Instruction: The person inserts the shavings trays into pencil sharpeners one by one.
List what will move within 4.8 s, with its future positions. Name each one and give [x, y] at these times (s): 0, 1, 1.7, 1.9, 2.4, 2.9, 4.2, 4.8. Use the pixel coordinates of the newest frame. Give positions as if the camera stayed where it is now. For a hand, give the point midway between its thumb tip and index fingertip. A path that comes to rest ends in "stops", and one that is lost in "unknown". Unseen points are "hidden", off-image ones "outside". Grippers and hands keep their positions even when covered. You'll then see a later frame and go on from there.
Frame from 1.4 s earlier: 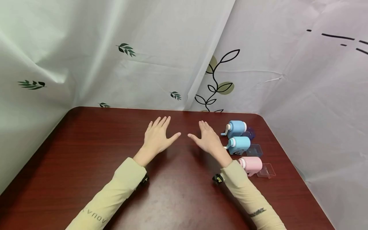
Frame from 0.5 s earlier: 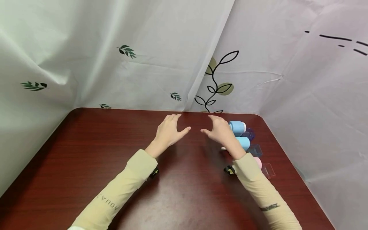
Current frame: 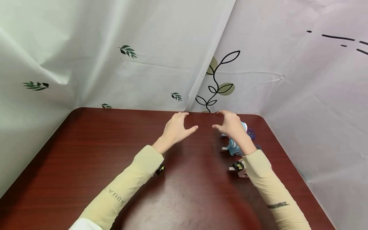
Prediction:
left hand: [190, 120] [209, 114] [219, 112] [222, 112] [226, 113] [225, 115] [237, 125] [237, 128]
right hand: [215, 119] [233, 111] [245, 109] [247, 109] [252, 112] [256, 114] [254, 134] [252, 137]

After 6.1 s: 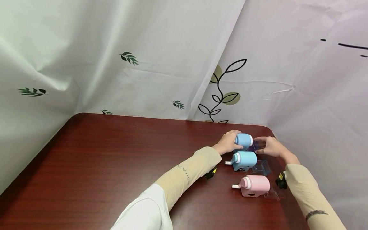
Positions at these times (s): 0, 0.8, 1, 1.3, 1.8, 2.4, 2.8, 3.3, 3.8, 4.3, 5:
right hand: [254, 147] [251, 146] [250, 146] [250, 146] [249, 146] [248, 148] [246, 148] stops

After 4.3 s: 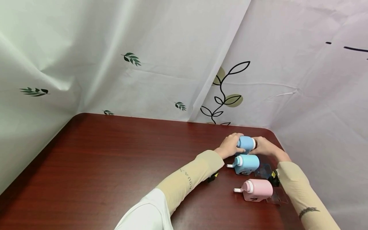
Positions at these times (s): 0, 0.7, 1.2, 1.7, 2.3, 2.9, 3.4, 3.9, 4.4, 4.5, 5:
right hand: [246, 150] [247, 150] [248, 149] [253, 145] [260, 144] [265, 150] [266, 155] [267, 165] [267, 170] stops

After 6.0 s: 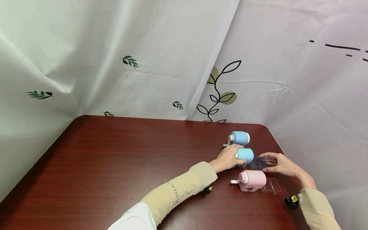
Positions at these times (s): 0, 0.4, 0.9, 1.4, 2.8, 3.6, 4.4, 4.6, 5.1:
light blue translucent shavings tray: [258, 164] [257, 163] [255, 163] [252, 163] [251, 163] stops
right hand: [261, 166] [259, 166] [256, 165] [253, 163] [251, 163] [248, 162] stops

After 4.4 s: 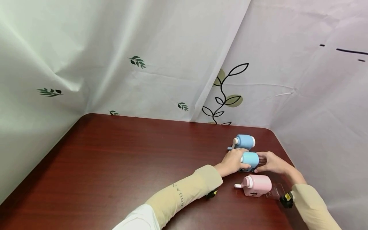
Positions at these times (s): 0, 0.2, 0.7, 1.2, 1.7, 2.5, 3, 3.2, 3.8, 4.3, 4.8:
left hand: [250, 160] [250, 160] [250, 160] [250, 160] [250, 160] [250, 160] [249, 158] [250, 156] [258, 158] [260, 165] [258, 175]
right hand: [252, 166] [252, 166] [251, 166] [250, 166] [249, 167] [249, 166] [249, 167] [250, 165] [258, 164] [269, 163] [274, 167]

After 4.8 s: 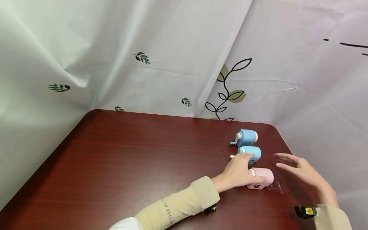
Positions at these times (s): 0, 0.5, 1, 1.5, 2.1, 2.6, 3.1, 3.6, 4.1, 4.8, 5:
clear pink shavings tray: [278, 185] [278, 185] [278, 185] [277, 185] [276, 185] [276, 185] [275, 185] [275, 185] [272, 184] [269, 186] [268, 186]
left hand: [260, 169] [261, 174] [261, 178] [258, 177] [259, 178] [262, 178] stops
right hand: [276, 161] [280, 171] [280, 184] [280, 187] [279, 187] [279, 187] [278, 187] [278, 187] [275, 186] [271, 186] [271, 186]

